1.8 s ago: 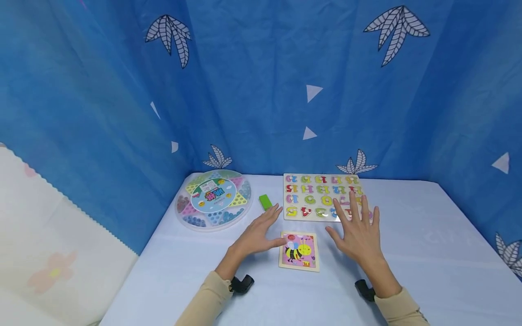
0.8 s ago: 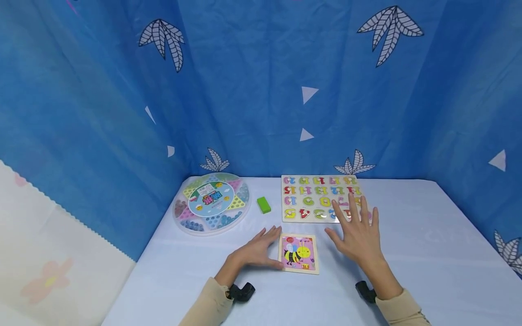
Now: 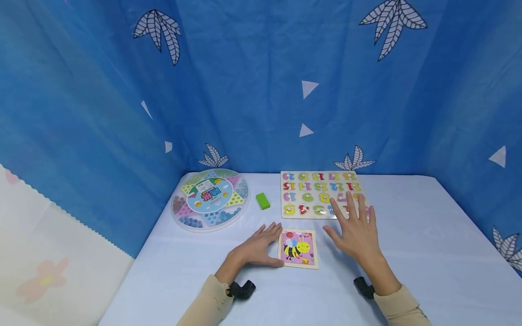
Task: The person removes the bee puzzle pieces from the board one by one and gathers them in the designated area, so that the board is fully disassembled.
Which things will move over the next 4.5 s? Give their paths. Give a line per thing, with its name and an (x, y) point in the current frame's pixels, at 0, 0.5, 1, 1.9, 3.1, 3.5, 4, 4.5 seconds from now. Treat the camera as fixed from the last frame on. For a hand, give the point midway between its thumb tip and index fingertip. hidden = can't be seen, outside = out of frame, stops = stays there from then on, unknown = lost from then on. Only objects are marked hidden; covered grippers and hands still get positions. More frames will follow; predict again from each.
right hand: (330, 217) (326, 219) (309, 220) (284, 239) (284, 242) (285, 241) stops

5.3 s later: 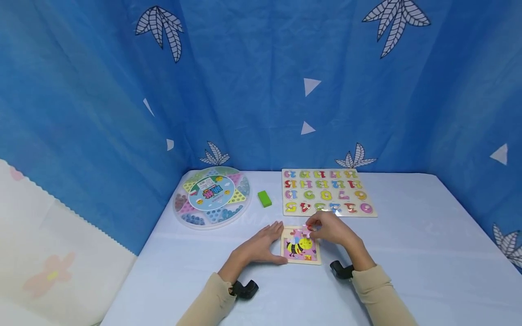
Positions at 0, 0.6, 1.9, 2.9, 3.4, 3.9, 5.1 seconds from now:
pink puzzle piece with red balloon: (311, 228) (328, 226) (332, 231) hidden hidden hidden hidden
right hand: (307, 234) (330, 230) (333, 234) (311, 233) (299, 237) stops

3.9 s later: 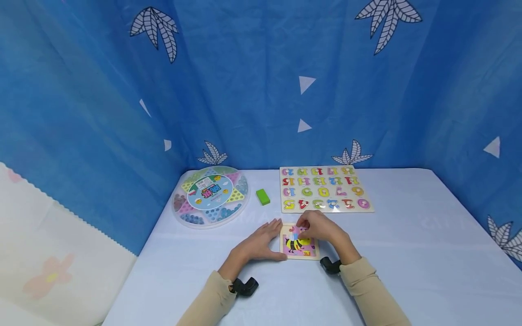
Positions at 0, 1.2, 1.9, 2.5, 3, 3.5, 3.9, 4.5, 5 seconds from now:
pink puzzle piece with blue wing tip: (299, 231) (298, 229) (298, 229) (299, 229) (302, 228) (315, 226) (324, 226) (339, 224) (344, 225)
right hand: (297, 235) (298, 234) (297, 233) (299, 233) (303, 233) (318, 231) (327, 230) (343, 228) (348, 230)

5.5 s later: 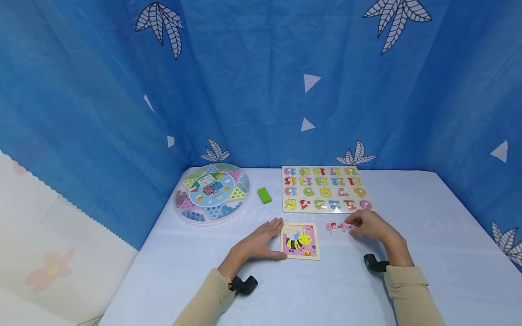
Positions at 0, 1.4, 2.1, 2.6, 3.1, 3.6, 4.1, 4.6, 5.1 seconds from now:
pink puzzle piece with yellow tab: (308, 229) (308, 229) (309, 229) (309, 230) (309, 229) (309, 229) (310, 228) (313, 228) (322, 228)
right hand: (349, 232) (318, 233) (309, 234) (308, 235) (309, 233) (308, 233) (309, 231) (313, 231) (324, 231)

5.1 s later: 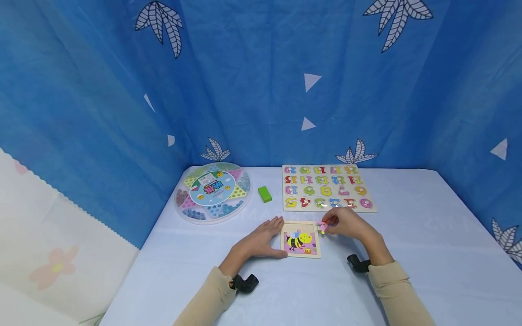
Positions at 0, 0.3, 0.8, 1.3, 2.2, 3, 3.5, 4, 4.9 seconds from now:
pink puzzle piece with yellow tab: (322, 226) (328, 228) (335, 229) (343, 230) (362, 226) stops
right hand: (325, 230) (330, 231) (337, 232) (345, 233) (366, 230) (365, 230) (365, 230) (361, 227) (323, 230)

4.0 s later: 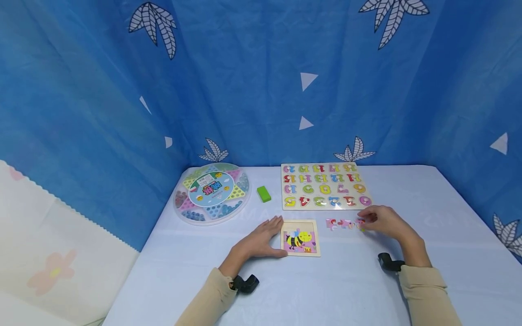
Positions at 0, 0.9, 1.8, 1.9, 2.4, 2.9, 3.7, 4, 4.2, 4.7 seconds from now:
right hand: (361, 225) (322, 229) (289, 238) (289, 239) (288, 240) (288, 241) (288, 240) (289, 239) (289, 239) (294, 237)

